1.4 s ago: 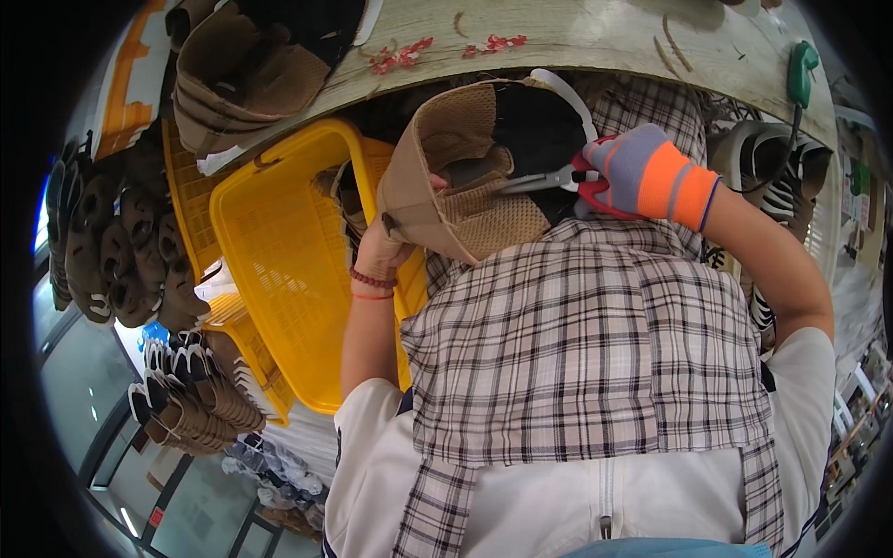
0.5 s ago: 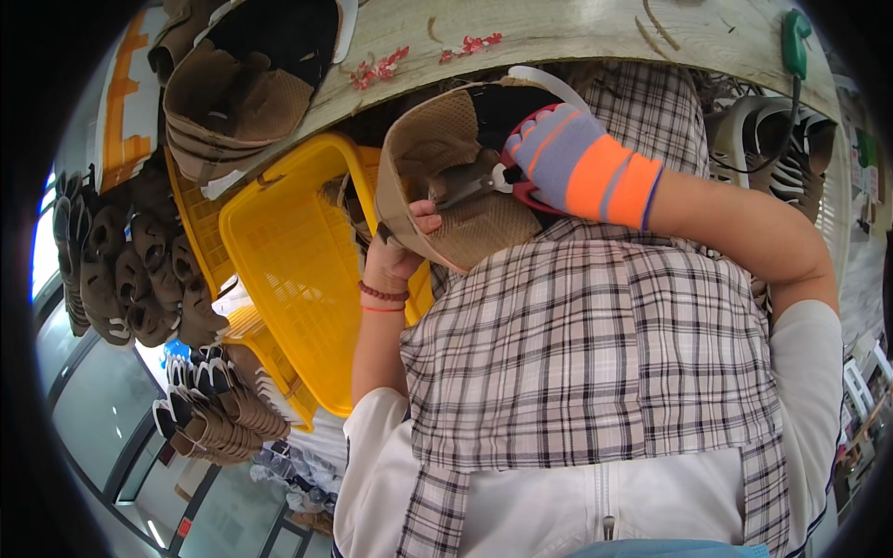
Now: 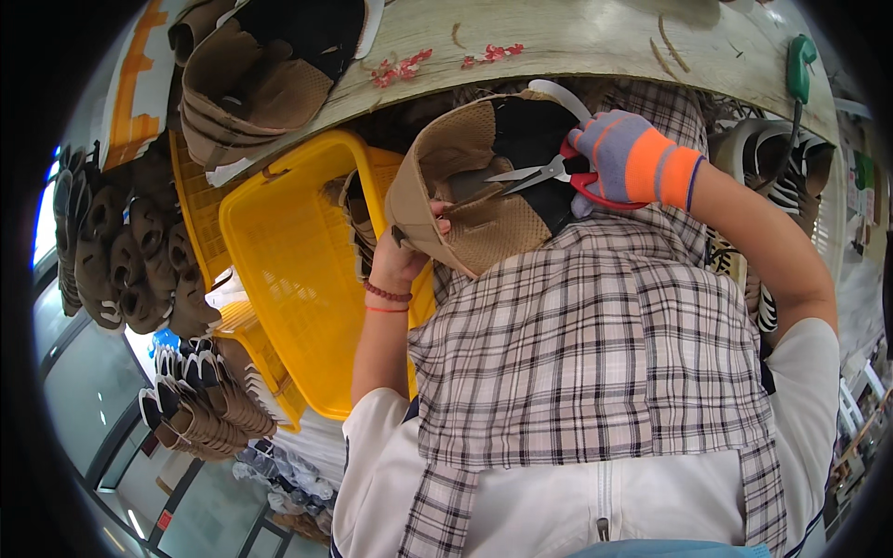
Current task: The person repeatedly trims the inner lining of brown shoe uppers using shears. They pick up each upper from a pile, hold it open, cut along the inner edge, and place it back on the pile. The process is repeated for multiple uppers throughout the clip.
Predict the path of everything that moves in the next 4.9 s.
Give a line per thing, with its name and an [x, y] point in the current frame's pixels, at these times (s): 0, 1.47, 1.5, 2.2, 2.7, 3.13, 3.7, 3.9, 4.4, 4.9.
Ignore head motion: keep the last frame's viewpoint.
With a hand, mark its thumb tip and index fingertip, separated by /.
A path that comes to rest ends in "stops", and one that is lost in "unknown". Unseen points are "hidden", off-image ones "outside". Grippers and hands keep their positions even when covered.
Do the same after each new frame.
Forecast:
red-handled shears: [555, 169] [549, 175] [549, 173] [504, 144] [546, 167] [558, 159] [553, 158] [577, 162] [676, 92] [309, 4]
brown shoe upper: [481, 179] [484, 178] [484, 176] [479, 174] [480, 178] [482, 162] [485, 166] [479, 170] [480, 134] [304, 50]
left hand: [435, 220]/[438, 206] [425, 204]/[427, 185] [418, 197]/[421, 177] [398, 160]/[411, 149] [404, 159]/[412, 141] [434, 140]/[437, 118] [436, 153]/[438, 128] [431, 159]/[429, 132] [433, 85]/[447, 28] [205, 148]/[224, 128]
right hand: [577, 192]/[583, 146] [547, 198]/[584, 190] [551, 196]/[591, 193] [487, 165]/[560, 177] [538, 178]/[591, 206] [568, 133]/[591, 205] [549, 181]/[593, 186] [589, 187]/[581, 183] [555, 195]/[534, 77] [294, 53]/[304, 18]

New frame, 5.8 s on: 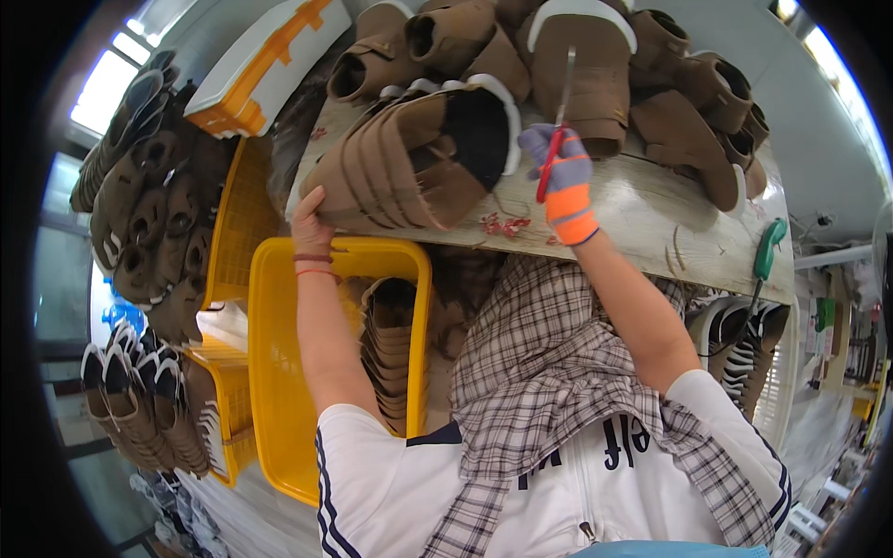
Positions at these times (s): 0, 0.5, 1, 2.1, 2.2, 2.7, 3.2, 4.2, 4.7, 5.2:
red-handled shears: [558, 128] [656, 125] [648, 191] [571, 301] [570, 300] [591, 300] [593, 305] [560, 353] [569, 348] [569, 351]
brown shoe upper: [583, 70] [580, 74] [593, 55] [558, 323] [559, 324] [565, 321] [571, 320] [530, 324] stops
left hand: [317, 189]/[325, 171] [373, 230]/[357, 214] [557, 125]/[546, 79] [495, 303]/[496, 282] [497, 302]/[499, 281] [491, 300]/[494, 279] [498, 297]/[499, 275] [473, 357]/[471, 338] [480, 355]/[474, 337] [481, 353]/[473, 342]
right hand: [527, 134]/[534, 131] [620, 127]/[647, 125] [629, 192]/[632, 185] [586, 309]/[593, 287] [585, 310]/[592, 287] [601, 315]/[609, 294] [601, 316]/[610, 295] [584, 363]/[588, 342] [589, 352]/[591, 329] [595, 357]/[599, 342]

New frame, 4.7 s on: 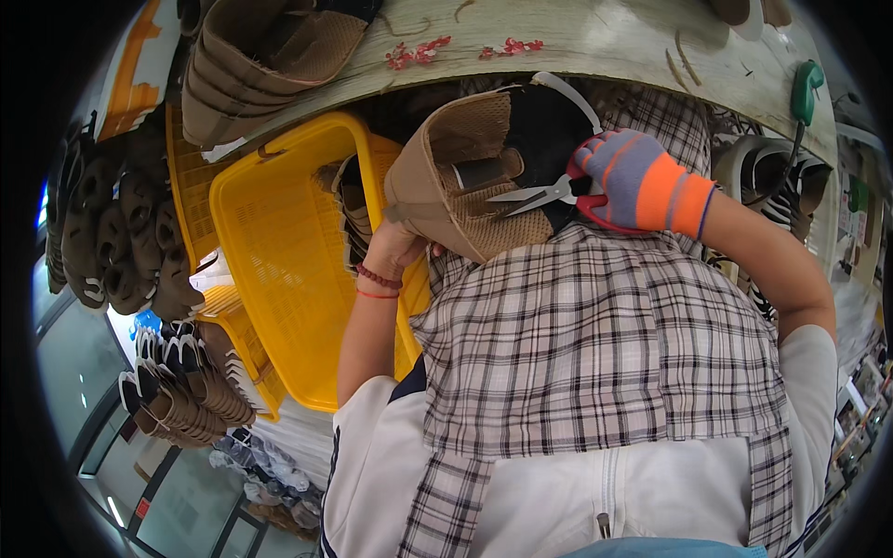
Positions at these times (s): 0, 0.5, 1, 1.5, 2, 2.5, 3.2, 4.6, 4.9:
red-handled shears: [561, 190] [563, 194] [575, 167] [569, 201] [563, 216] [570, 188] [508, 182] [512, 188] [538, 175]
right hand: [588, 194]/[586, 163] [597, 200]/[600, 179] [592, 198]/[608, 166] [606, 213]/[611, 188] [608, 233]/[613, 229] [584, 216]/[608, 188] [548, 177]/[546, 161] [526, 221]/[564, 186] [545, 206]/[578, 187]

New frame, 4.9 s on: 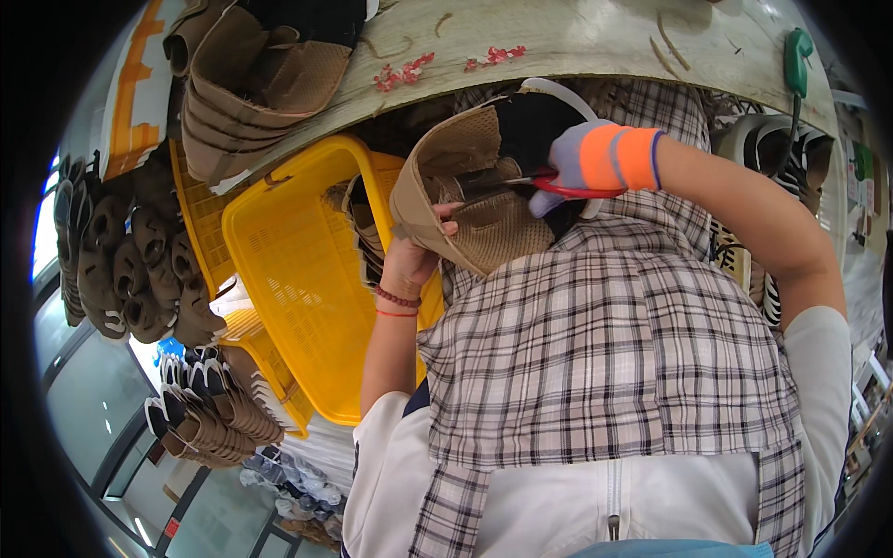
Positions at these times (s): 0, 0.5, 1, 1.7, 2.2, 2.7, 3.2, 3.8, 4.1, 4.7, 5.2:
red-handled shears: [537, 181] [508, 154] [504, 173] [556, 151] [567, 170] [728, 94] outside [313, 29] [362, 1] outside [623, 146]
brown shoe upper: [282, 56] [282, 56] [282, 56] [282, 56] [282, 56] [282, 56] [282, 56] [296, 76] [290, 67] [254, 92] [254, 92]
brown shoe upper: [484, 179] [484, 178] [483, 175] [490, 169] [489, 173] [590, 102] [384, 38] [333, 37] [339, 27] [324, 48] [324, 48]
brown shoe upper: outside outside outside outside outside outside outside outside outside outside [508, 164]
stack of nested brown shoe uppers: [240, 120] [240, 120] [240, 120] [240, 120] [240, 120] [240, 120] [240, 120] [260, 111] [264, 91] [253, 109] [253, 109]
left hand: [447, 223]/[448, 206] [417, 174]/[416, 158] [408, 169]/[412, 154] [417, 155]/[431, 138] [427, 161]/[434, 146] [493, 91]/[516, 24] [212, 92]/[203, 64] [226, 77]/[226, 73] [205, 93]/[201, 88] [485, 25]/[512, 23] [458, 197]/[458, 179]
right hand: [546, 212]/[579, 189] [497, 177]/[561, 185] [499, 201]/[558, 185] [560, 134]/[594, 187] [582, 189]/[592, 172] [668, 166]/[605, 105] [402, 12]/outside [287, 71]/[281, 53] [348, 39]/[345, 34] outside [631, 171]/[628, 145]

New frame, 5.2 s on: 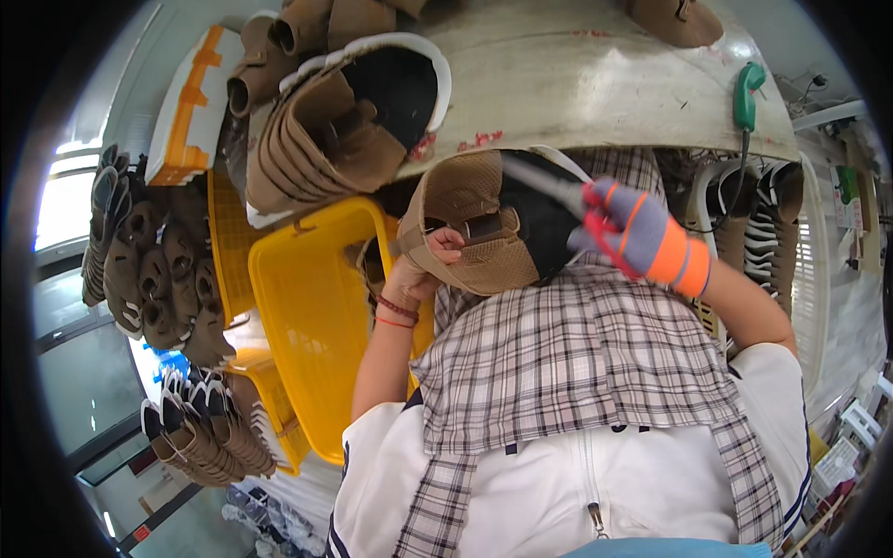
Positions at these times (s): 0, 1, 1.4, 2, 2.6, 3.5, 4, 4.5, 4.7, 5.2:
red-handled shears: [579, 202] [540, 200] [534, 202] [545, 199] [536, 198] [547, 204] [535, 255] [529, 250] [532, 252] [546, 251]
brown shoe upper: [491, 220] [482, 218] [482, 218] [481, 218] [480, 218] [478, 220] [479, 236] stops
left hand: [457, 251]/[458, 237] [434, 225]/[436, 214] unknown
right hand: [586, 222]/[584, 201] [562, 207]/[560, 181] [555, 209]/[555, 186] [563, 210]/[565, 182] [556, 211]/[556, 184] [561, 220]/[564, 196] [559, 259]/[559, 237] [556, 251]/[549, 226] [558, 249]/[551, 228] [572, 250]/[571, 232]

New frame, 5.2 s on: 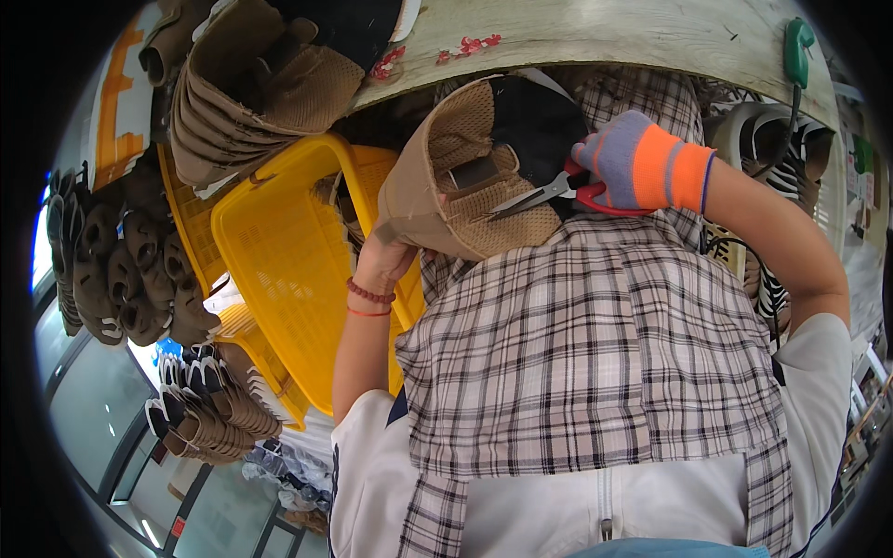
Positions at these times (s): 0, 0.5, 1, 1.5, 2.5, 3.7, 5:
red-handled shears: [560, 186] [566, 199] [572, 182] [509, 183] [568, 156] [522, 179] [505, 144]
left hand: [438, 223]/[439, 199] [436, 223]/[438, 201] [436, 224]/[439, 201] [435, 218]/[437, 202] [441, 219]/[441, 198] [441, 219]/[441, 199] [400, 155]/[409, 149]
right hand: [593, 187]/[591, 163] [601, 213]/[617, 197] [595, 196]/[608, 162] [550, 176]/[552, 163] [593, 179]/[593, 129] [538, 203]/[572, 175] [511, 161]/[566, 174]

